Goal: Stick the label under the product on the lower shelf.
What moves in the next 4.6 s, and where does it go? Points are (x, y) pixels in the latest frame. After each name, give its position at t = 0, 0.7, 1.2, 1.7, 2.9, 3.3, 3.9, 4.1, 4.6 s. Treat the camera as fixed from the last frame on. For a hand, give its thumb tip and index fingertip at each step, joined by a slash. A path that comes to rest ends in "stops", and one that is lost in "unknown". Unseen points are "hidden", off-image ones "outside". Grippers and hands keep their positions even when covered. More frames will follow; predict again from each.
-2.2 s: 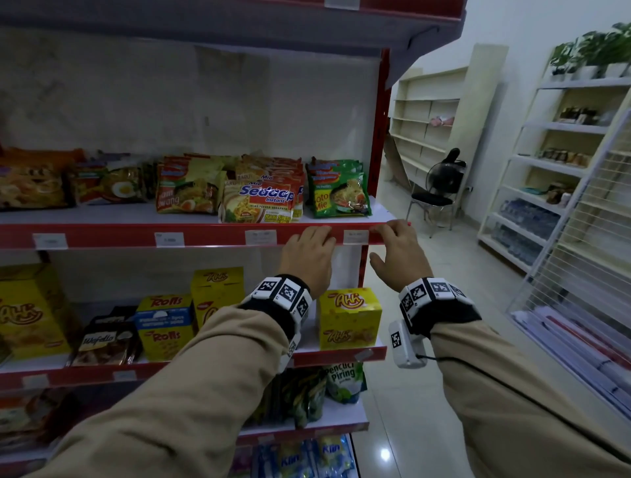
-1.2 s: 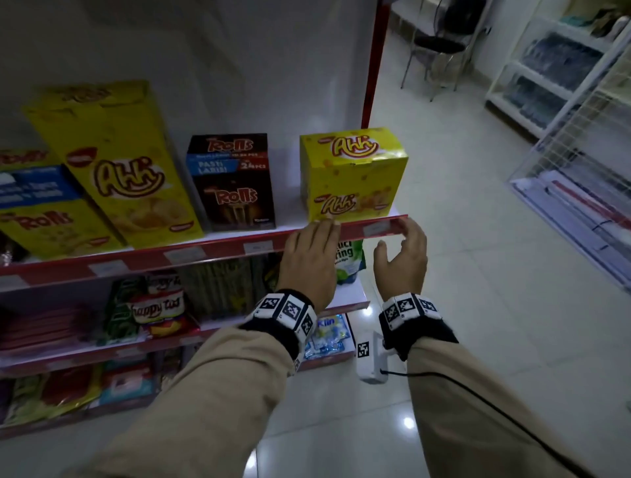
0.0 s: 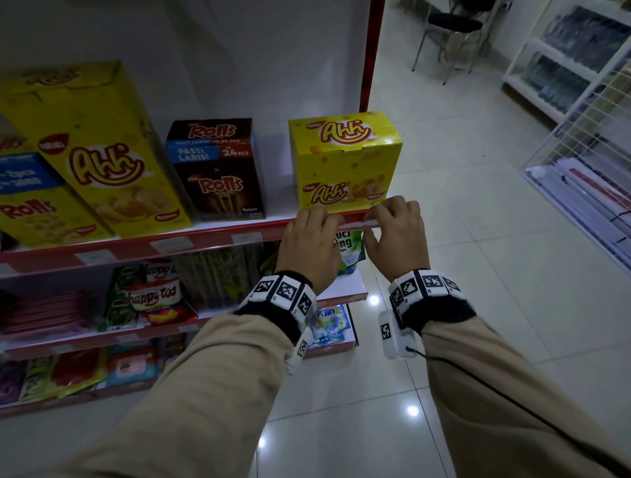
small white price label: (356, 226) (351, 214) (354, 212) (356, 223) (326, 228) (352, 224) stops
left hand: (333, 245)/(335, 223) (338, 219)/(332, 215) (336, 229)/(331, 218) (337, 228)/(333, 222) (303, 246)/(311, 225) (224, 269)/(225, 229) (215, 274)/(216, 239) (218, 277)/(219, 240) (213, 255)/(214, 237)
right hand: (370, 229)/(372, 221) (354, 217)/(358, 204) (370, 208)/(366, 205) (363, 226)/(361, 217) (342, 243)/(337, 221) (270, 259)/(275, 231) (255, 253)/(246, 234) (254, 255)/(249, 238) (248, 231)/(243, 228)

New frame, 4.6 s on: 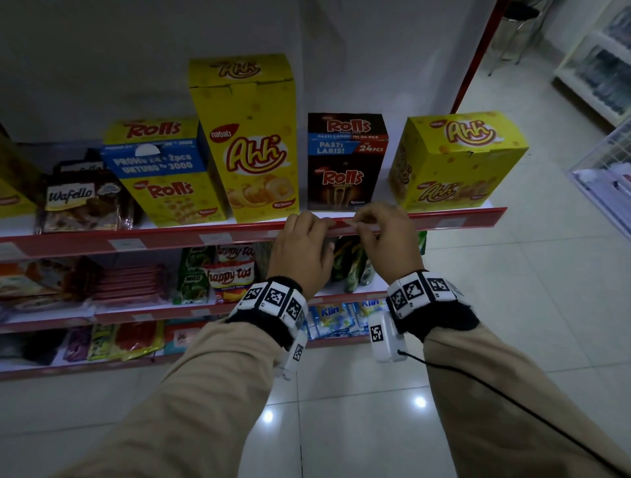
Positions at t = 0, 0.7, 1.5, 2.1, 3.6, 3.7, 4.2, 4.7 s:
small white price label: (344, 225) (344, 230) (350, 230) (349, 231) hidden hidden (327, 226) (327, 226)
left hand: (328, 244)/(326, 226) (329, 230)/(326, 227) (330, 239)/(330, 227) (329, 242)/(331, 225) (269, 254)/(279, 229) (268, 255)/(276, 228) (255, 263)/(272, 230) (254, 267)/(271, 231)
right hand: (361, 223)/(357, 220) (357, 226)/(350, 219) (362, 234)/(360, 224) (364, 230)/(364, 227) (321, 255)/(315, 225) (316, 255)/(310, 228) (300, 258)/(293, 232) (297, 258)/(296, 239)

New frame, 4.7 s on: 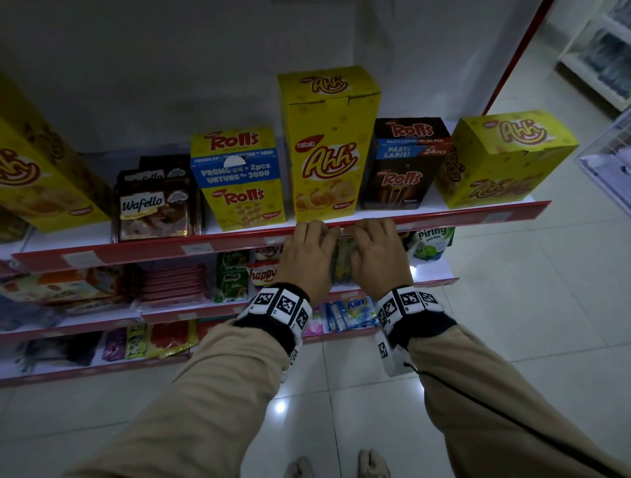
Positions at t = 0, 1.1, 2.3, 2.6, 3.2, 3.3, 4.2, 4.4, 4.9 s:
small white price label: (346, 232) (357, 218) (338, 236) (339, 222) (330, 220) (327, 223) (331, 235) stops
left hand: (320, 266)/(332, 231) (325, 244)/(326, 229) (322, 242)/(317, 238) (311, 239)/(308, 234) (316, 236)/(310, 226) (315, 236)/(313, 223) (313, 244)/(312, 233) (313, 246)/(309, 236) (308, 253)/(312, 234)
right hand: (359, 256)/(356, 238) (365, 219)/(368, 214) (352, 229)/(344, 226) (353, 218)/(349, 215) (342, 215)/(339, 214) (341, 221)/(337, 220) (349, 237)/(346, 230) (351, 236)/(351, 232) (353, 235)/(350, 229)

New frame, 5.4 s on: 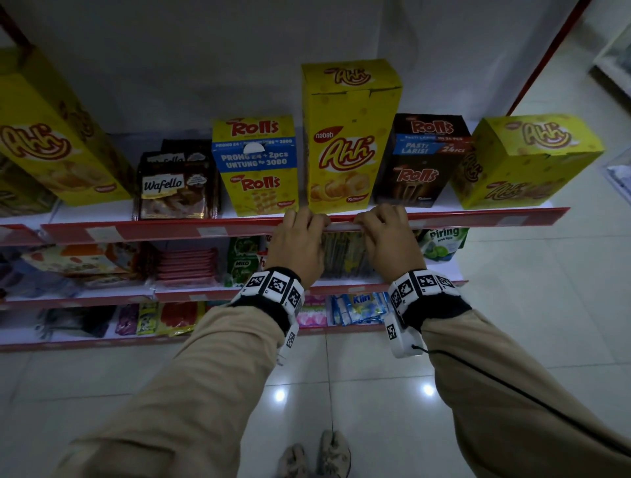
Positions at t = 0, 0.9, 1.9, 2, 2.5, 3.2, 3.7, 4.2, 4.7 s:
left hand: (313, 245)/(322, 224) (260, 249)/(273, 222) (261, 242)/(261, 228) (260, 239)/(261, 227) (258, 222)/(259, 219) (252, 228)/(254, 218) (244, 234)/(251, 230) (241, 235)/(251, 229) (230, 248)/(247, 226)
right hand: (368, 232)/(360, 221) (310, 244)/(309, 226) (300, 230)/(297, 226) (297, 226)/(295, 223) (267, 227)/(273, 217) (283, 224)/(279, 221) (288, 235)/(288, 228) (286, 236)/(287, 228) (287, 241)/(289, 231)

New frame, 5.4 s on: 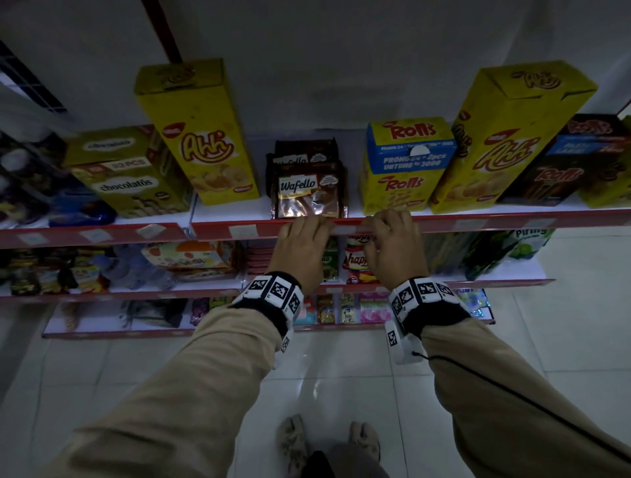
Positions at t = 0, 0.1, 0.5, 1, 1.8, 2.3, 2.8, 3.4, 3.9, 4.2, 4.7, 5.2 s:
small white price label: (343, 230) (343, 230) (343, 230) (334, 232) (338, 215) (334, 212) (322, 218) (320, 232) stops
left hand: (319, 264)/(330, 227) (314, 263)/(324, 227) (307, 255)/(322, 227) (311, 255)/(324, 229) (315, 223)/(314, 213) (308, 229)/(307, 220) (292, 238)/(310, 219) (290, 242)/(303, 225) (288, 243)/(301, 225) (284, 244)/(301, 222) (251, 247)/(270, 223) (216, 256)/(233, 226)
right hand: (374, 247)/(372, 230) (371, 245)/(368, 229) (351, 246)/(348, 232) (348, 244)/(348, 232) (343, 220)/(349, 204) (349, 213)/(343, 210) (335, 224)/(331, 220) (335, 232)/(332, 225) (336, 236)/(332, 226) (345, 241)/(335, 225) (303, 239)/(299, 226) (265, 250)/(264, 234)

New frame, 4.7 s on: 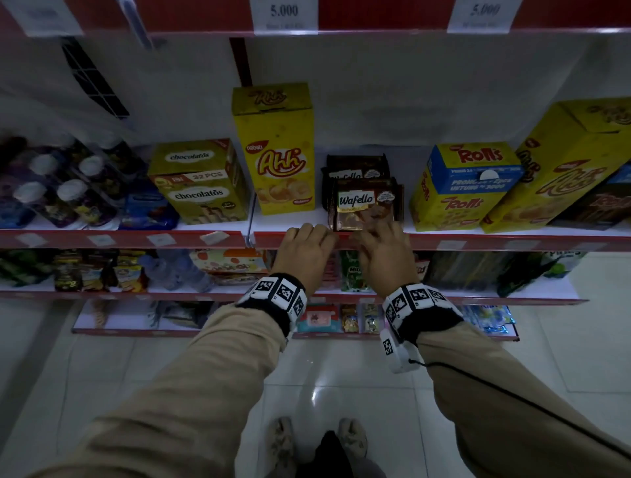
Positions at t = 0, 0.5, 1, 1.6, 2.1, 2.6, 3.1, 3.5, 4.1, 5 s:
small white price label: (301, 242) (301, 242) (301, 242) (302, 224) (292, 238) (286, 235) (285, 243) (284, 244) (283, 242) (275, 242)
left hand: (313, 258)/(330, 235) (277, 265)/(293, 236) (280, 270)/(292, 240) (286, 244)/(285, 224) (283, 237)/(283, 238) (276, 243)/(276, 228) (271, 240)/(277, 235) (272, 240)/(275, 237) (260, 243)/(268, 237) (196, 250)/(206, 227)
right hand: (363, 252)/(358, 239) (326, 261)/(324, 246) (311, 261)/(309, 242) (314, 233)/(311, 225) (303, 234)/(300, 218) (305, 234)/(299, 231) (302, 245)/(301, 236) (302, 242)/(305, 239) (310, 248)/(304, 237) (228, 255)/(233, 222)

